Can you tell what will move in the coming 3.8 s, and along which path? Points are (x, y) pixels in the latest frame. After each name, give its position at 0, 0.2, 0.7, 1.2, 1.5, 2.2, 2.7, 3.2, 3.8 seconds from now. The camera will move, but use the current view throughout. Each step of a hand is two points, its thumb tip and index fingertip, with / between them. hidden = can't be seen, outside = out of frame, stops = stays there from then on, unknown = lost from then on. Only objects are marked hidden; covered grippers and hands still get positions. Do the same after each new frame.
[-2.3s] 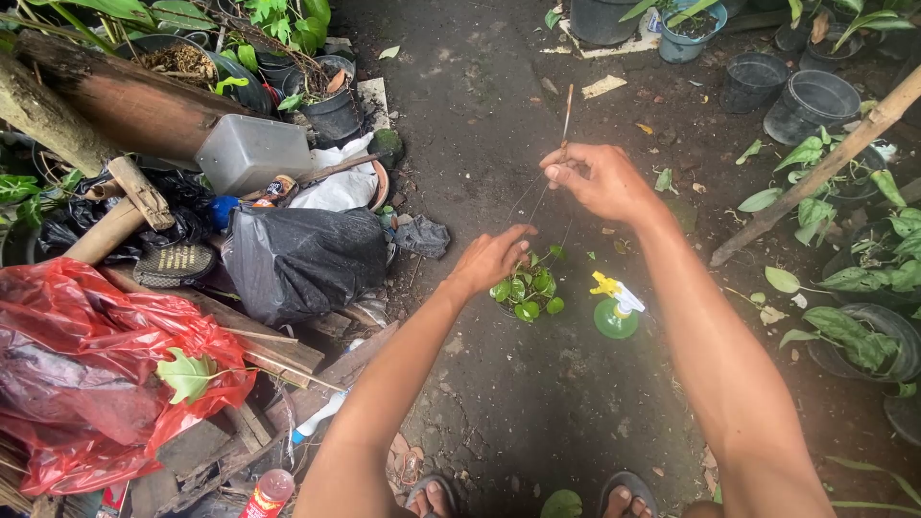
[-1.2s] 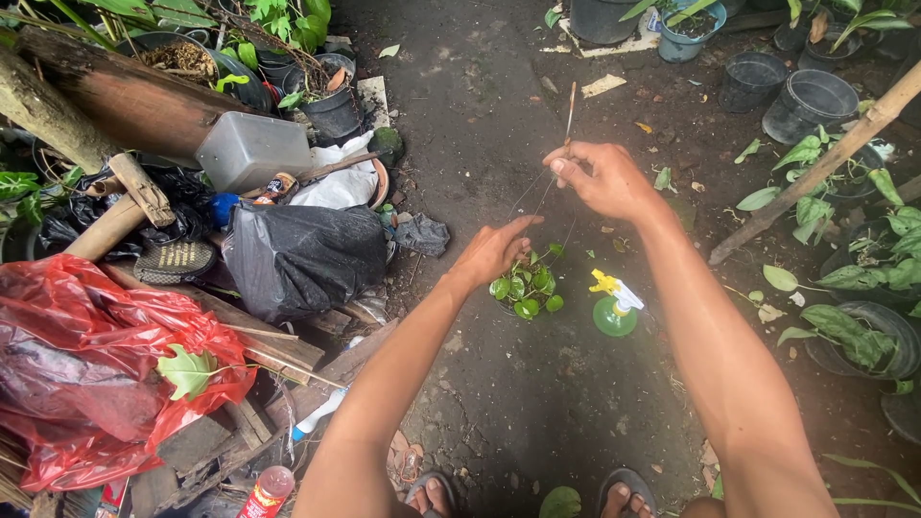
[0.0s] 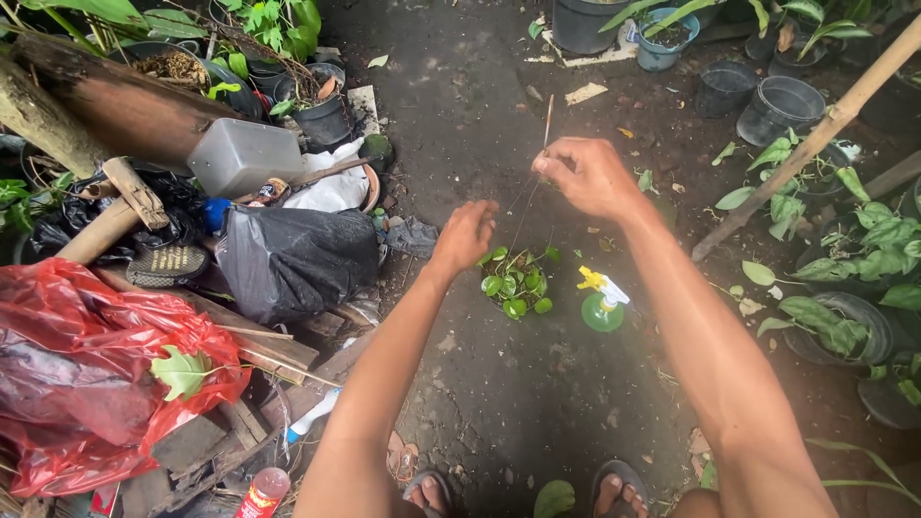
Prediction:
wire plant hanger with rusty hook: (540, 173) (547, 162) (553, 168) (563, 177) (563, 177) (557, 176) stops
left hand: (489, 225)/(496, 209) (508, 229)/(514, 204) (519, 237)/(525, 238) (520, 220)/(528, 218) (520, 224)/(525, 227) (506, 255)/(508, 256) (505, 241)/(513, 257) (502, 244)/(502, 260) (494, 213)/(506, 218)
right hand: (540, 161)/(539, 172) (543, 149)/(545, 167) (556, 147)/(552, 164) (563, 157)/(554, 151) (566, 166)/(562, 166) (558, 162)/(557, 165) (562, 152)/(559, 160) stops

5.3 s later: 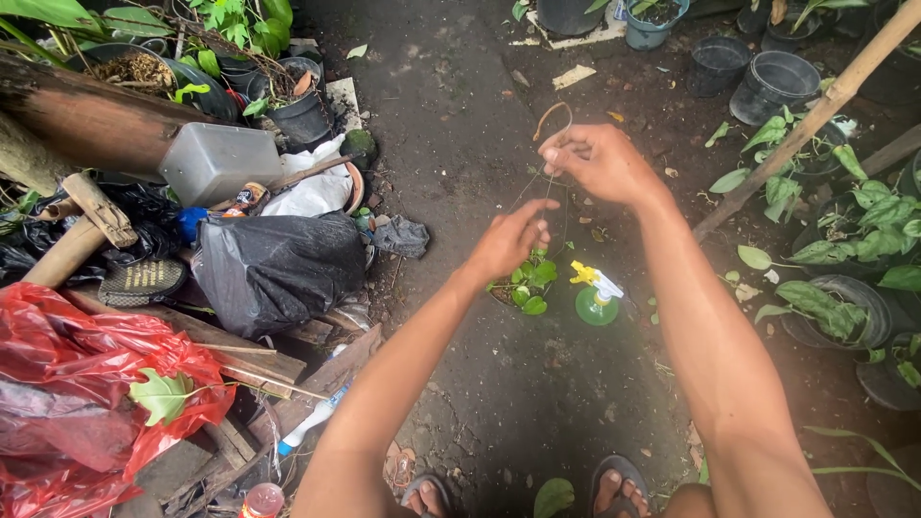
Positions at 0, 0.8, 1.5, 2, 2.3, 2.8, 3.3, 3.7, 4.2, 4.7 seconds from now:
left hand: (542, 229)/(556, 207) (541, 250)/(562, 228) (531, 196)/(534, 194) (527, 187)/(538, 175) (525, 183)/(533, 178) (518, 200)/(514, 207) (512, 210)/(511, 216) (529, 186)/(535, 181) (528, 188)/(533, 185) (522, 203)/(528, 200)
right hand: (547, 156)/(545, 151) (548, 140)/(535, 162) (548, 139)/(532, 162) (551, 139)/(533, 160) (547, 142)/(534, 168) (554, 137)/(538, 157) stops

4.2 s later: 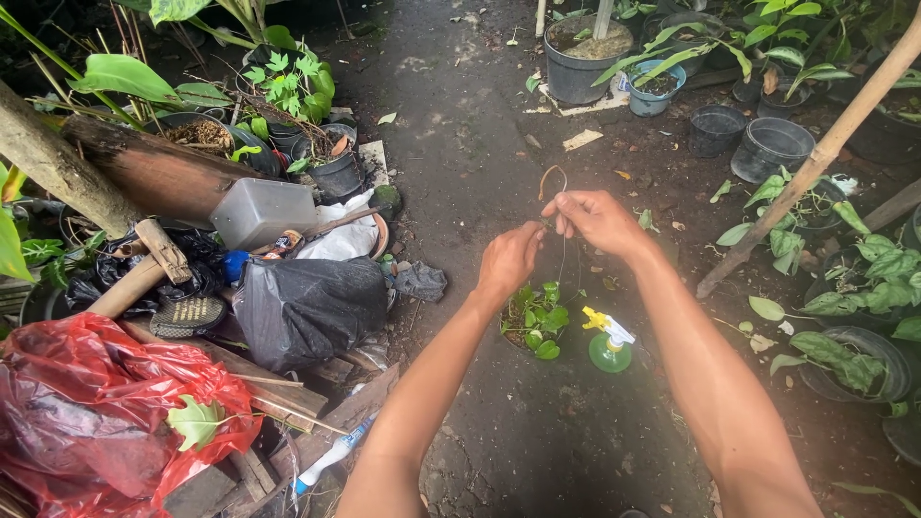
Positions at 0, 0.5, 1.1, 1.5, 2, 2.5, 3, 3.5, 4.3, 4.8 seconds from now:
left hand: (537, 236)/(542, 234) (532, 250)/(538, 248) (535, 241)/(547, 231) (540, 239)/(545, 228) (540, 231)/(548, 226) (539, 234)/(547, 227) (539, 229)/(547, 221) (540, 229)/(549, 221) (538, 221)/(548, 219) (540, 213)/(541, 211)

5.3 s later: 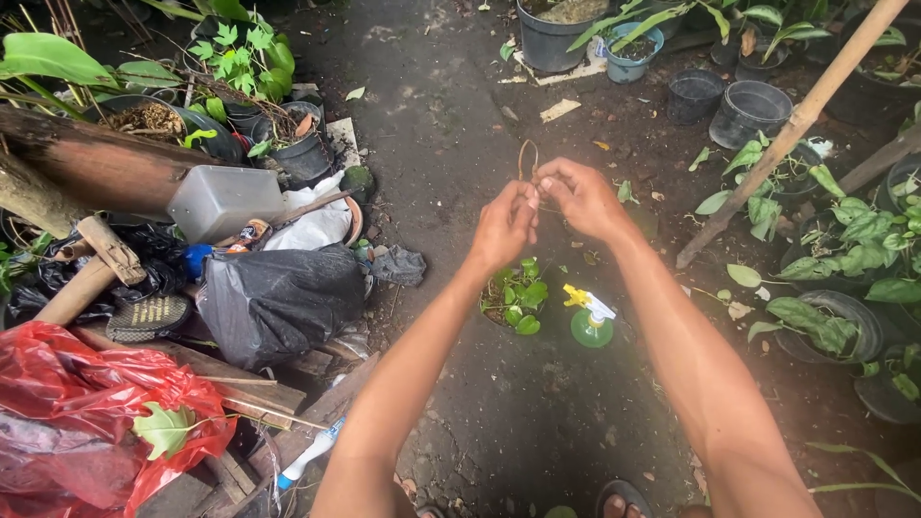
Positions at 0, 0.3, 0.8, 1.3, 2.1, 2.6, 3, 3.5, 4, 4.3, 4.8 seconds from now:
wire plant hanger with rusty hook: (531, 197) (527, 196) (535, 188) (534, 181) (562, 226) (582, 211) (594, 217) (610, 217) (592, 209) (596, 205) (577, 213)
small potted plant with round leaves: (514, 295) (514, 295) (514, 295) (514, 295) (514, 295) (512, 306) stops
left hand: (532, 202)/(538, 202) (529, 199)/(538, 199) (489, 261)/(487, 257) (480, 280)/(478, 279) (471, 305)/(466, 305) (480, 308)/(481, 308) (468, 303)/(472, 295) (468, 301)/(472, 294) (475, 300)/(479, 289) (483, 294)/(481, 292) (483, 301)/(483, 299)
right hand: (546, 182)/(533, 177) (540, 181)/(529, 178) (556, 229)/(556, 228) (548, 255)/(546, 256) (558, 271)/(573, 274) (476, 281)/(474, 283) (482, 286)/(485, 294) (484, 282)/(487, 294) (488, 276)/(480, 279) (497, 278)/(487, 282) (492, 275)/(485, 269)

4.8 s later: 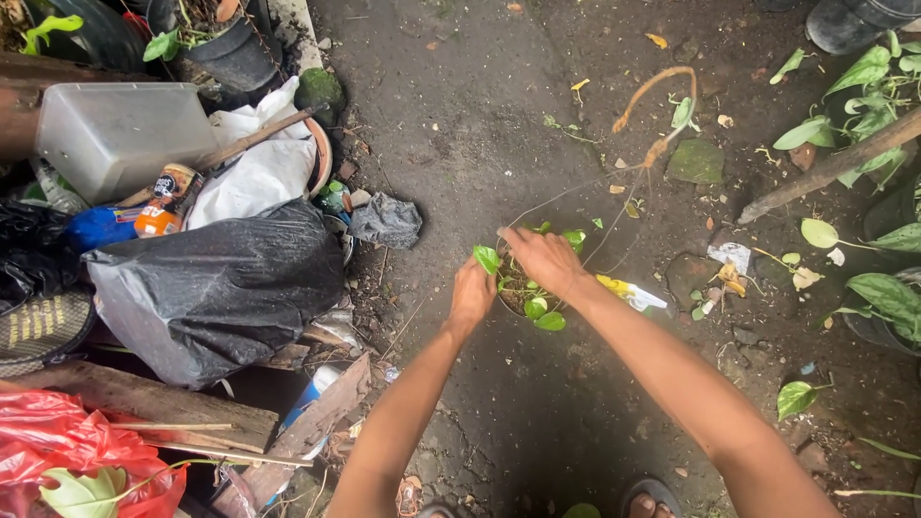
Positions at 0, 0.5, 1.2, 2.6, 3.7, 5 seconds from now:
wire plant hanger with rusty hook: (643, 168) (650, 184) (667, 196) (669, 185) (657, 178) (662, 187)
left hand: (497, 271)/(497, 266) (500, 267)/(502, 265) (499, 264)/(502, 259) (509, 262)/(507, 263) (497, 258)/(503, 260) (508, 247)/(505, 241)
right hand: (515, 250)/(505, 239) (523, 272)/(519, 267) (525, 282)/(518, 279) (525, 257)/(520, 257) (516, 256)/(515, 263) (530, 247)/(511, 237)

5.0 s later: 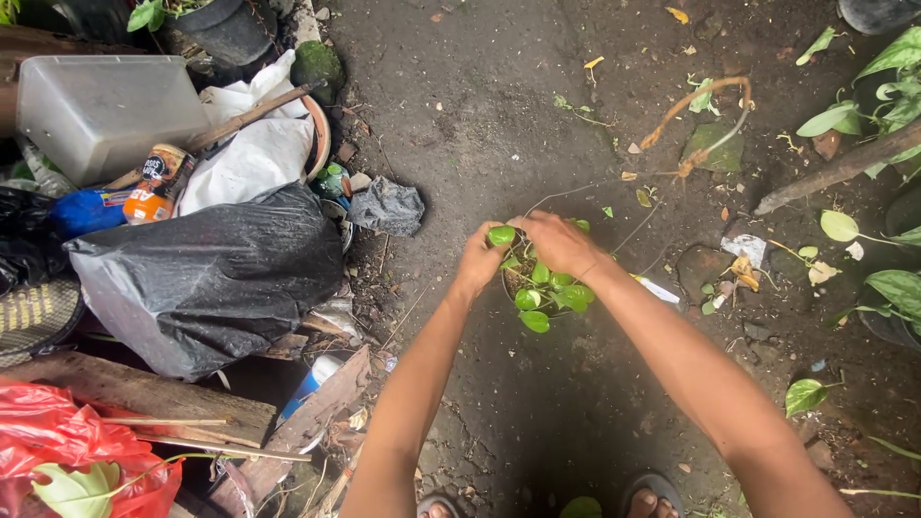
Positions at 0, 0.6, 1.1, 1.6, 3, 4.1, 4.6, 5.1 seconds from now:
wire plant hanger with rusty hook: (678, 177) (679, 173) (661, 175) (676, 179) (612, 145) (486, 133) (482, 137) (502, 142)
left hand: (512, 237)/(509, 231) (520, 249)/(507, 235) (519, 242)/(510, 238) (518, 249)/(520, 236) (520, 326)/(521, 320) (595, 281)/(578, 271) (588, 283)/(571, 285) (604, 280)/(580, 295)
right hand: (536, 238)/(516, 227) (529, 240)/(508, 230) (536, 235)/(538, 238) (535, 240)/(530, 227) (606, 304)/(602, 287) (592, 292)/(593, 274) (596, 287)/(601, 295) (611, 297)/(600, 286)

